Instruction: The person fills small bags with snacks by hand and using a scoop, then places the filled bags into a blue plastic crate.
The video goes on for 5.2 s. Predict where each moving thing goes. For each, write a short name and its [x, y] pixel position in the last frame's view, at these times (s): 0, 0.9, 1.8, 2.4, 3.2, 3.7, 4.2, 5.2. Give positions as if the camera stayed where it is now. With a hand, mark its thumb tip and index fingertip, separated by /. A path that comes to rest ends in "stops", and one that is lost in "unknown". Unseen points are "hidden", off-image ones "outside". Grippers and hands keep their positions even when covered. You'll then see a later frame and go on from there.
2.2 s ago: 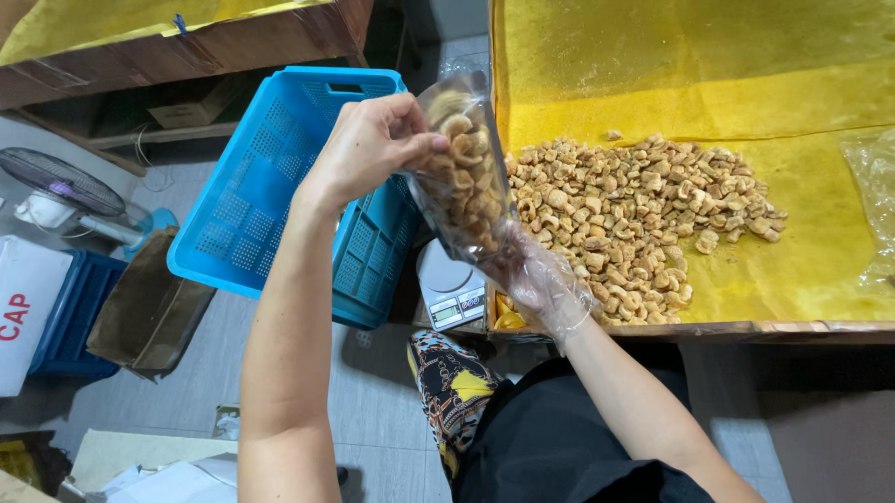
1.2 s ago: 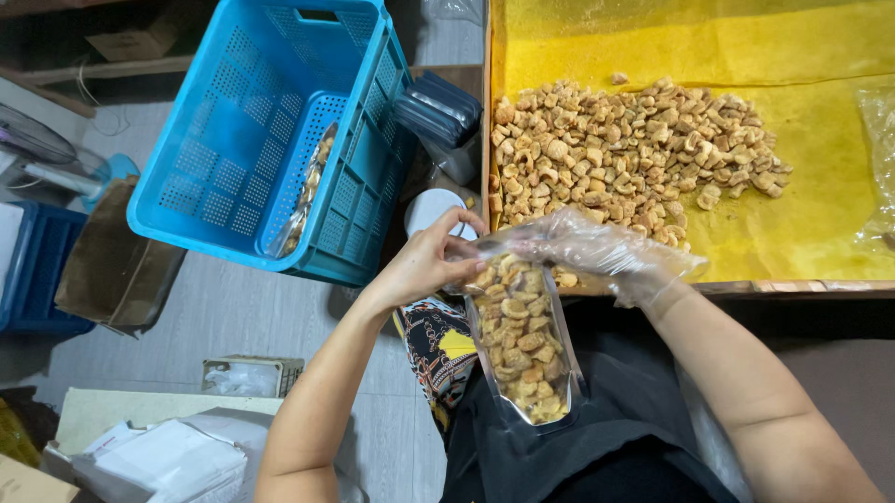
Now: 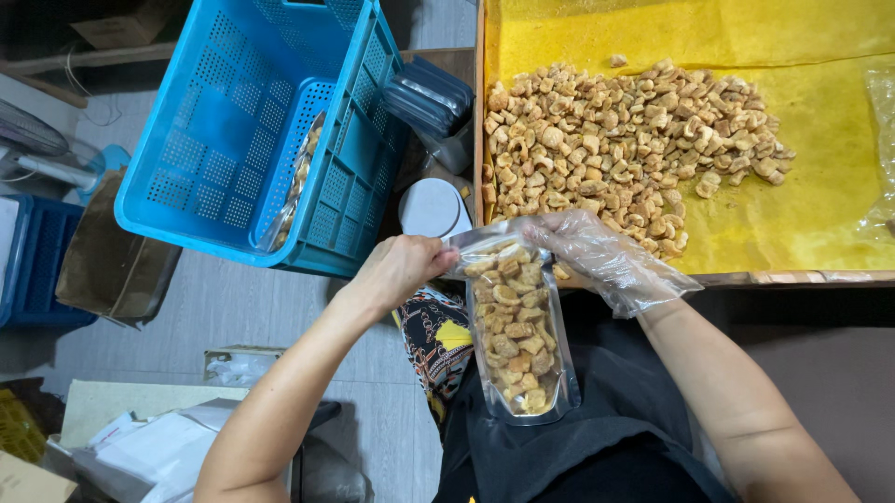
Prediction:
clear pouch filled with snacks: [513, 324] [516, 324] [299, 161] [294, 155] [347, 153] [316, 142] [316, 142] hidden
silver-backed zip pouch: hidden hidden hidden hidden hidden hidden [396, 144] [575, 120]
left hand: [457, 254]/[436, 257] [456, 265]/[445, 262] [273, 157]/[289, 116] [268, 100]/[270, 71] [333, 136]/[323, 121] [408, 146]/[395, 148] [399, 147]/[404, 154] [567, 160]/[578, 162]
right hand: [523, 231]/[510, 236] [526, 236]/[522, 244] [340, 115]/[296, 107] [285, 73]/[272, 66] [321, 78]/[308, 70] [427, 95]/[422, 89] [476, 118]/[470, 111] [585, 167]/[571, 174]

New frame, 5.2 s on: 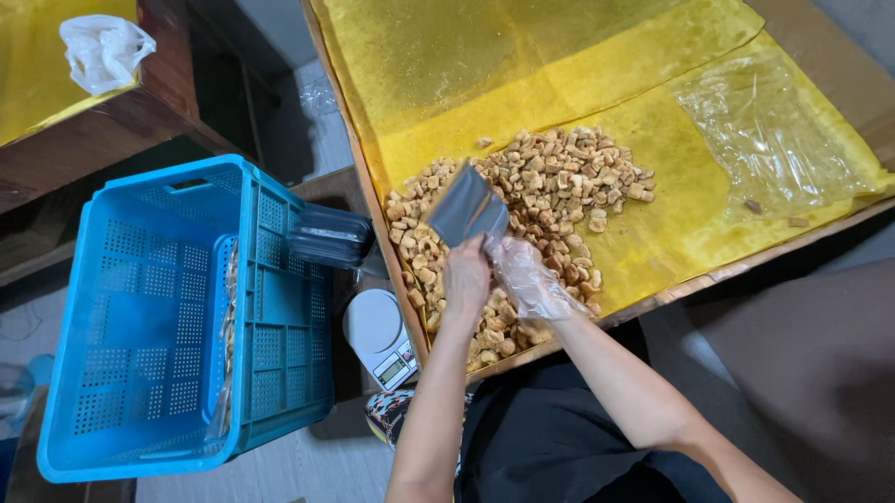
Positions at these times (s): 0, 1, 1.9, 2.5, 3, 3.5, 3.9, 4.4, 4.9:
silver-backed zip pouch: [467, 210] [473, 228] [484, 211] [473, 218] [464, 219] [452, 233] [466, 225] [468, 223] [453, 214]
left hand: [474, 244]/[484, 241] [477, 260]/[473, 217] [401, 226]/[388, 215] [413, 229]/[407, 221] [415, 240]/[410, 232] [420, 236]/[424, 236] [416, 239]/[425, 245] [413, 241]/[430, 240] [440, 220]/[450, 208]
right hand: [491, 248]/[482, 257] [491, 230]/[486, 240] [498, 214]/[491, 212] [521, 208]/[520, 212] [516, 213]/[507, 215] [485, 235]/[476, 225] [508, 217]/[498, 206] [504, 215]/[497, 208] [455, 205]/[444, 215]

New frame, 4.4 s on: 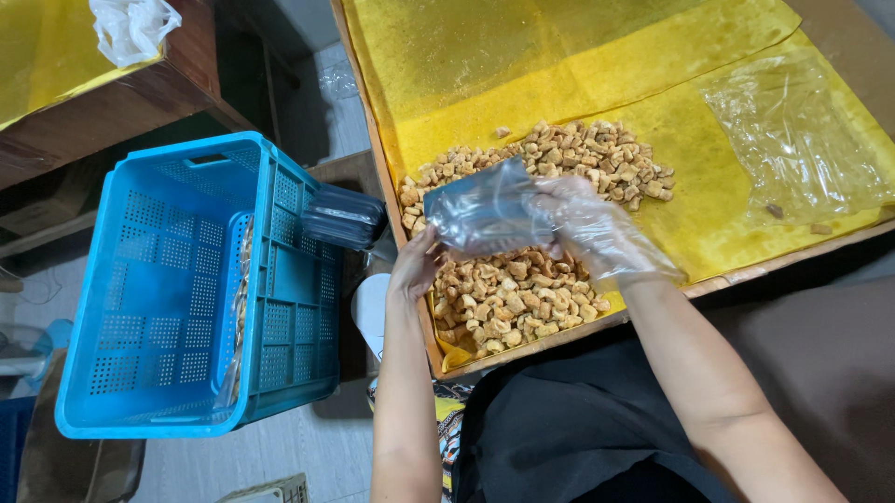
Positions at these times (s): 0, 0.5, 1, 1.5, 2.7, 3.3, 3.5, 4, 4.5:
silver-backed zip pouch: [485, 210] [472, 199] [451, 190] [461, 182] [448, 199] [434, 223] [432, 227] [419, 220] [422, 231]
pile of golden snack pieces: [520, 257] [520, 257] [535, 184] [535, 195] [525, 188] [507, 187] [513, 198] [513, 194] [522, 198]
left hand: [429, 225]/[445, 226] [458, 205]/[468, 193] [432, 204]/[435, 167] [435, 197]/[439, 157] [417, 220]/[420, 183] [400, 245]/[406, 211] [396, 250]/[399, 214] [382, 244]/[385, 206] [377, 264]/[382, 228]
right hand: [525, 201]/[518, 194] [475, 190]/[463, 199] [586, 100]/[592, 93] [526, 166]/[534, 142] [472, 195]/[474, 174] [423, 155]/[429, 140] [420, 190]/[422, 172] [478, 252]/[458, 240] [404, 189]/[409, 186]

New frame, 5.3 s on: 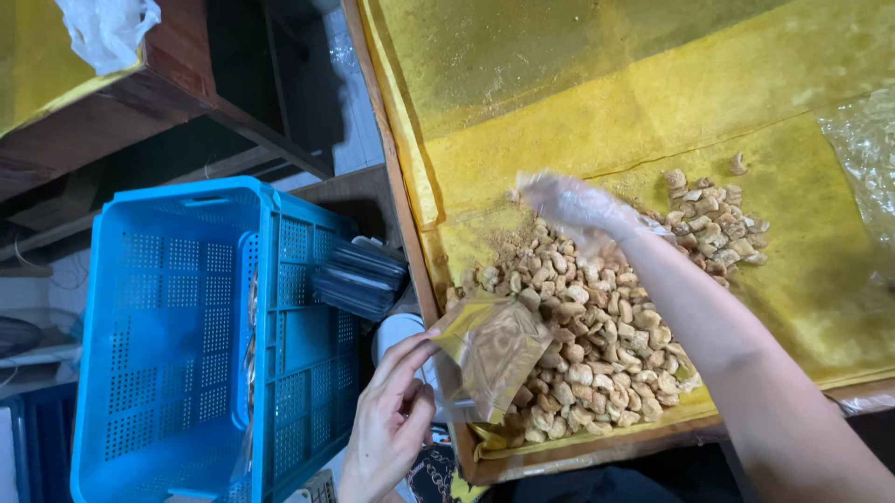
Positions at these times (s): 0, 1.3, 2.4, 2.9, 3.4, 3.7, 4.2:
silver-backed zip pouch: [489, 356] [490, 339] [486, 370] [493, 380] [487, 373] [475, 382] [471, 394]
pile of golden snack pieces: [594, 310] [594, 302] [607, 320] [607, 315] [594, 339] [605, 348] [584, 341]
left hand: [423, 395]/[433, 344] [430, 380]/[441, 334] [419, 414]/[427, 362] [432, 417]/[442, 359] [431, 401]/[440, 347] [434, 413]/[442, 357] [420, 424]/[429, 367]
right hand: [522, 193]/[516, 186] [604, 200]/[606, 185] [546, 296]/[531, 265] [698, 171]/[726, 141] [571, 275]/[572, 252] [560, 339]/[548, 289] [669, 241]/[678, 216]

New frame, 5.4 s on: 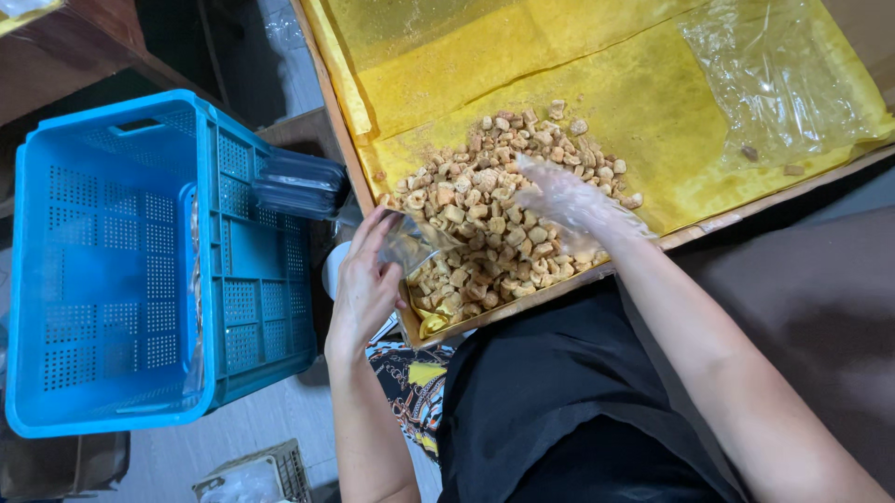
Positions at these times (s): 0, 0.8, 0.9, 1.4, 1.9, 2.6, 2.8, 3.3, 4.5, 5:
silver-backed zip pouch: [414, 243] [454, 202] [468, 208] [460, 212] [463, 213] [438, 188] [447, 188] [462, 195] [405, 193] [465, 193]
pile of golden snack pieces: [501, 217] [525, 269] stops
left hand: [390, 267]/[392, 216] [429, 221]/[430, 169] [456, 208]/[450, 154] [453, 216]/[451, 172] [447, 227]/[434, 182] [412, 217]/[400, 150] [434, 204]/[421, 146] [447, 195]/[437, 150] [387, 212]/[367, 152] [456, 194]/[460, 150]
right hand: [519, 210]/[519, 166] [511, 188]/[499, 166] [496, 167]/[479, 142] [427, 187]/[425, 173] [526, 241]/[514, 218] [519, 213]/[513, 206] [513, 183]/[515, 165] [417, 167]/[404, 119] [496, 218]/[485, 204] [468, 150]/[446, 121]

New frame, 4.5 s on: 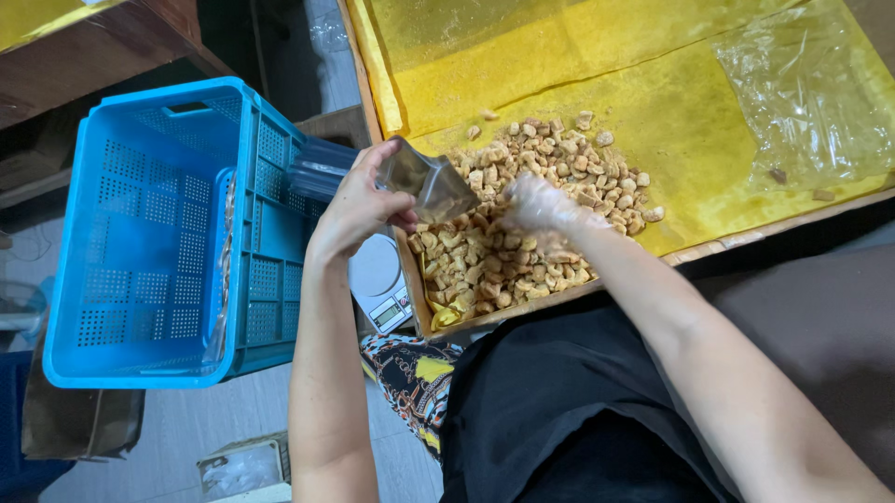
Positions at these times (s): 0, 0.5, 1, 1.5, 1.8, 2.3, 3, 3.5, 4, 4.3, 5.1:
silver-backed zip pouch: [427, 183] [483, 188] [487, 188] [463, 182] [451, 189] [459, 186] [475, 183] [463, 180] [464, 180] [472, 188] [454, 188]
left hand: [408, 199]/[394, 142] [475, 188]/[482, 148] [474, 192]/[471, 149] [444, 188]/[431, 140] [433, 195]/[422, 147] [450, 204]/[428, 138] [459, 188]/[444, 135] [444, 187]/[432, 136] [447, 191]/[436, 141] [456, 189]/[450, 140] [434, 196]/[428, 148]
right hand: [511, 218]/[502, 205] [490, 144]/[471, 116] [452, 126]/[459, 130] [522, 256]/[519, 210] [521, 279]/[502, 225] [499, 161]/[506, 161] [431, 115]/[440, 108] [559, 260]/[539, 217] [528, 229]/[547, 222] [458, 131]/[456, 97] [516, 201]/[518, 191]

